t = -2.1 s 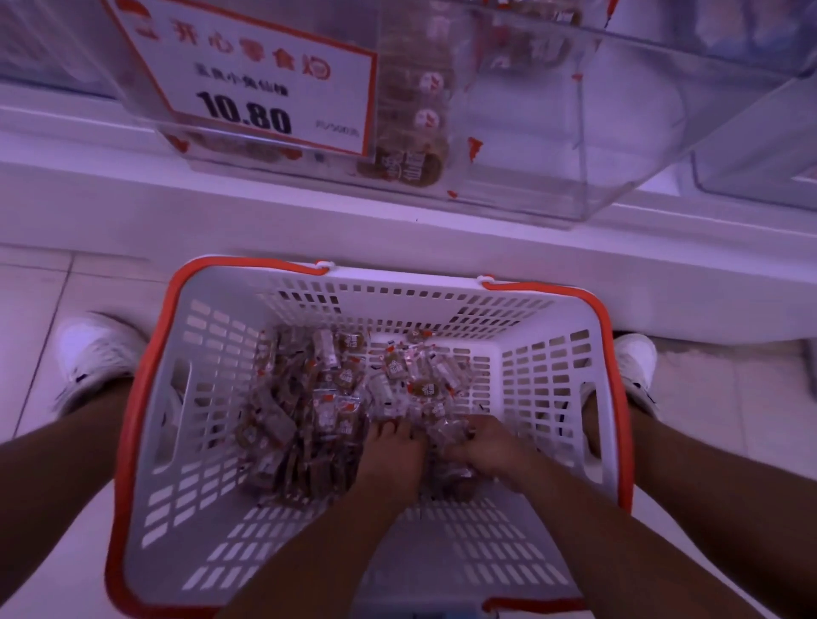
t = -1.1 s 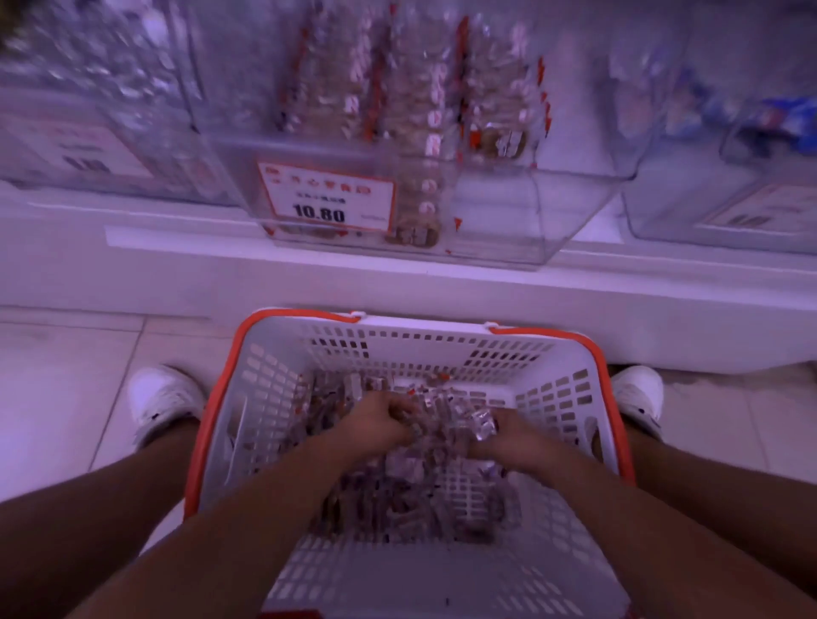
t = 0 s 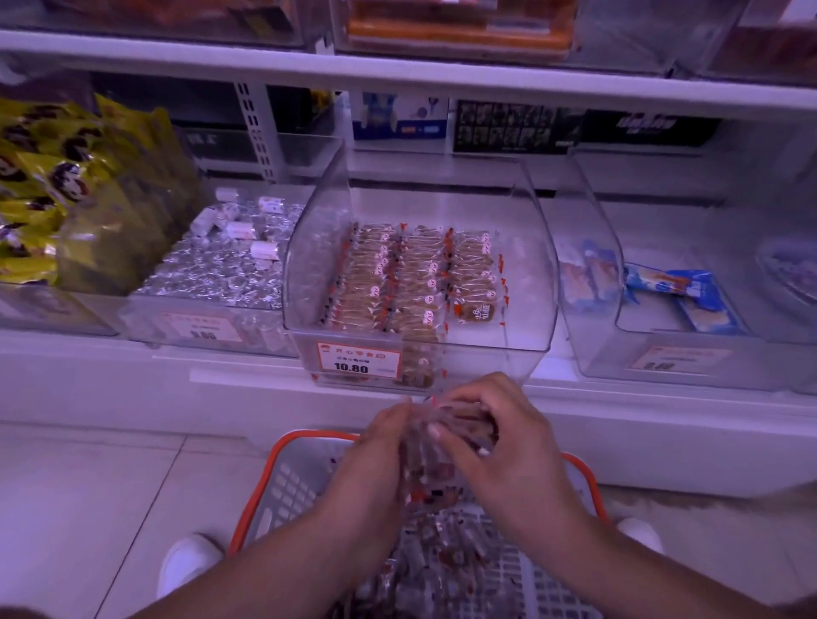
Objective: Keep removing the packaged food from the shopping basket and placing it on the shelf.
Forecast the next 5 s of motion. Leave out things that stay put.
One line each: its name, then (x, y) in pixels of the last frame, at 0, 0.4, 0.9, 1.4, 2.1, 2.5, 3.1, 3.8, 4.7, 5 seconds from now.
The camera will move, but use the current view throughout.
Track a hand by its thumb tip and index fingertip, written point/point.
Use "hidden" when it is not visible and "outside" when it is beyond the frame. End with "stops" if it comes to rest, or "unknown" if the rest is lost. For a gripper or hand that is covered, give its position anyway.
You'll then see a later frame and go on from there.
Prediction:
bunch of clear-wrapped brown snacks: (443, 449) (441, 456) (427, 456) (413, 443) (426, 432) (419, 424) (412, 413) (405, 394) (472, 275) (488, 304)
left hand: (419, 404)/(454, 419) (426, 413)/(429, 419) (432, 419)/(421, 410) (413, 405)/(405, 391) (423, 413)/(424, 383) (401, 391)/(409, 382) (410, 366)/(415, 341) (417, 376)/(402, 330) (461, 305)/(478, 255) (490, 332)/(501, 298)
right hand: (431, 429)/(440, 411) (443, 419)/(428, 434) (423, 452)/(425, 464) (437, 437)/(411, 444) (441, 413)/(411, 421) (430, 408)/(388, 406) (422, 386)/(380, 387) (414, 406)/(381, 383) (631, 235)/(642, 198) (555, 286)/(552, 247)

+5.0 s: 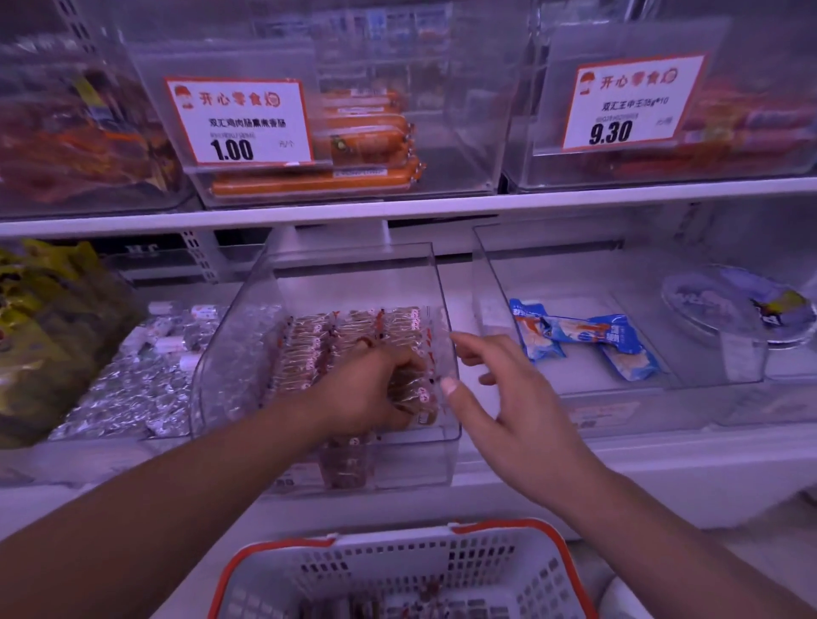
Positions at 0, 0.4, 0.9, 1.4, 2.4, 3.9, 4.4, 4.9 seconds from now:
bunch of clear-wrapped brown snacks: (411, 389) (409, 404) stops
bunch of clear-wrapped brown snacks: hidden hidden hidden hidden outside outside (370, 535) (372, 560)
left hand: (415, 418)/(426, 378) (408, 422)/(424, 365) (406, 422)/(429, 362) (403, 371)/(406, 325) outside outside/(353, 604) (329, 587)/(322, 528) (347, 540)/(375, 537)
right hand: (448, 377)/(448, 335) (447, 363)/(446, 329) (458, 361)/(454, 329) (509, 409)/(499, 378) outside outside/(383, 612) (402, 507)/(399, 464) (371, 539)/(379, 488)

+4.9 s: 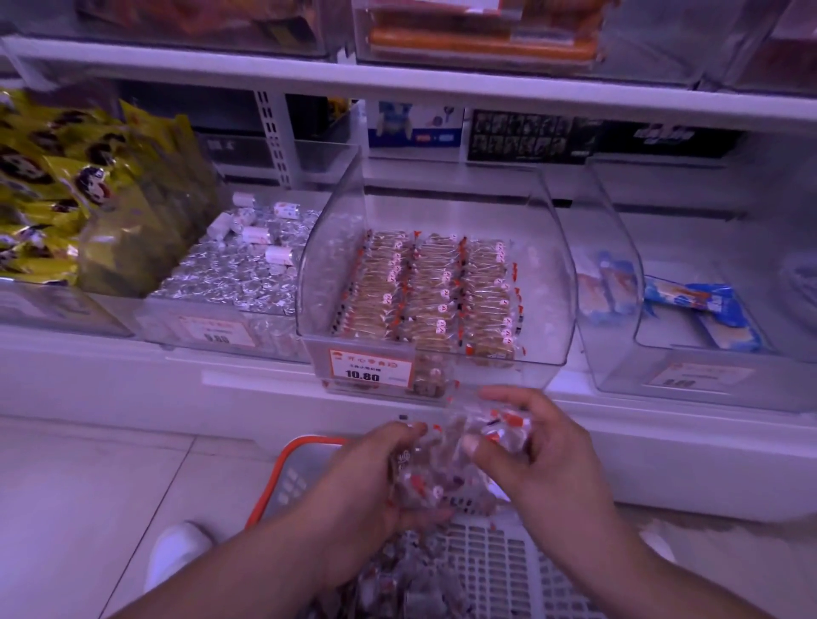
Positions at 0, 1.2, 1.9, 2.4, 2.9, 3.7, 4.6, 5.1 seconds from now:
bunch of clear-wrapped brown snacks: (457, 459) (423, 450) (410, 433) (403, 434) (443, 362) (499, 348) (487, 365) (495, 365)
left hand: (432, 438)/(453, 443) (421, 419)/(434, 420) (378, 399)/(406, 394) (441, 397)/(434, 429) (471, 405)/(454, 359) (495, 368)/(490, 340) (481, 364)/(489, 337) (493, 364)/(485, 334)
right hand: (460, 440)/(475, 396) (440, 412)/(394, 439) (422, 425)/(404, 418) (402, 437)/(368, 432) (441, 415)/(477, 338) (704, 277)/(675, 253) (617, 284)/(607, 260) (617, 286)/(599, 262)

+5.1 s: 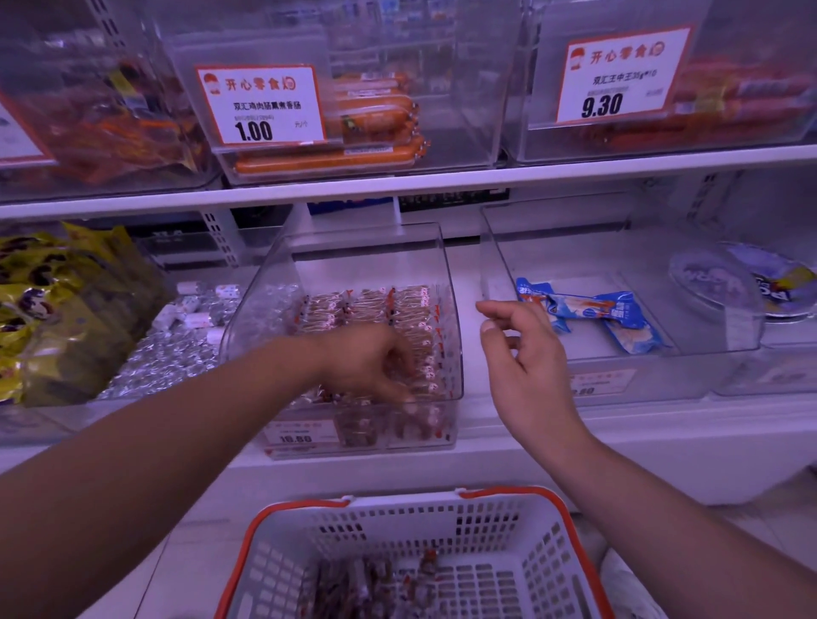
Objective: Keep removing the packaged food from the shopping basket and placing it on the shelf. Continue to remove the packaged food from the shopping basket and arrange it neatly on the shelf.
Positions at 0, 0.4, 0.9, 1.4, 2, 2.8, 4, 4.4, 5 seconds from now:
bunch of clear-wrapped brown snacks: hidden hidden hidden hidden outside outside outside (347, 616) (376, 592)
left hand: (415, 406)/(408, 378) (410, 413)/(413, 391) (376, 365)/(388, 369) outside/(354, 590) (351, 615)/(364, 602) outside outside/(349, 596) outside/(339, 592) outside/(360, 599)
right hand: (490, 323)/(475, 304) (478, 331)/(463, 314) (493, 391)/(473, 384) outside/(457, 590) outside outside (390, 617)/(405, 561) (382, 616)/(373, 562) (389, 584)/(396, 606)

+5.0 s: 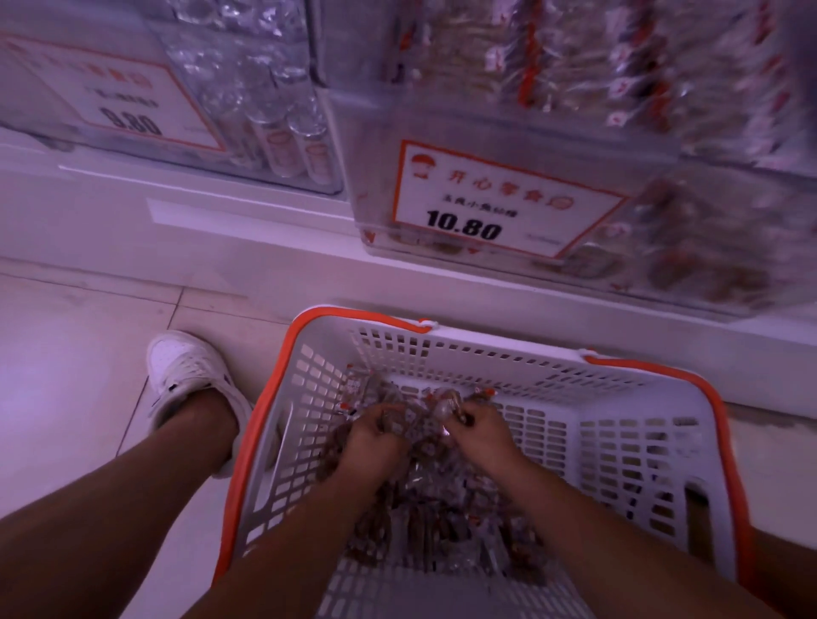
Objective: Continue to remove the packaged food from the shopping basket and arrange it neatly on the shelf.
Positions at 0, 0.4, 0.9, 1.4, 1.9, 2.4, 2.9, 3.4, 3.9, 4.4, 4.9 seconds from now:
bunch of clear-wrapped brown snacks: (428, 416) (485, 393) (624, 526) (633, 403) (656, 443) (744, 417) hidden outside outside outside outside
left hand: (407, 437)/(409, 419) (525, 380)/(507, 368) (684, 420)/(619, 346) (649, 339)/(592, 306) (805, 379)/(672, 331) unknown
right hand: (442, 411)/(450, 435) (498, 422)/(483, 416) (676, 534)/(629, 618) (715, 406)/(711, 271) (696, 393)/(549, 390) outside/(600, 360) unknown

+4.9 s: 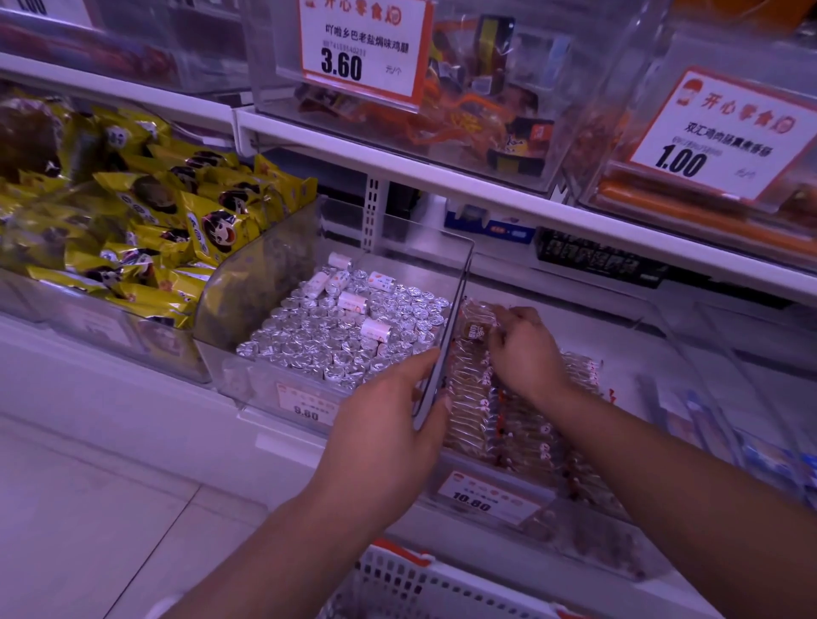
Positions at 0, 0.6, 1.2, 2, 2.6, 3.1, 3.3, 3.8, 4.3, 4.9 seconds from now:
left hand: (447, 395)/(456, 344) (448, 396)/(456, 348) (449, 394)/(454, 347) (446, 397)/(455, 348) (391, 610)/(412, 560) outside outside outside outside outside
right hand: (496, 330)/(493, 306) (475, 333)/(486, 290) (488, 325)/(500, 321) (479, 339)/(499, 306) outside outside outside outside outside outside

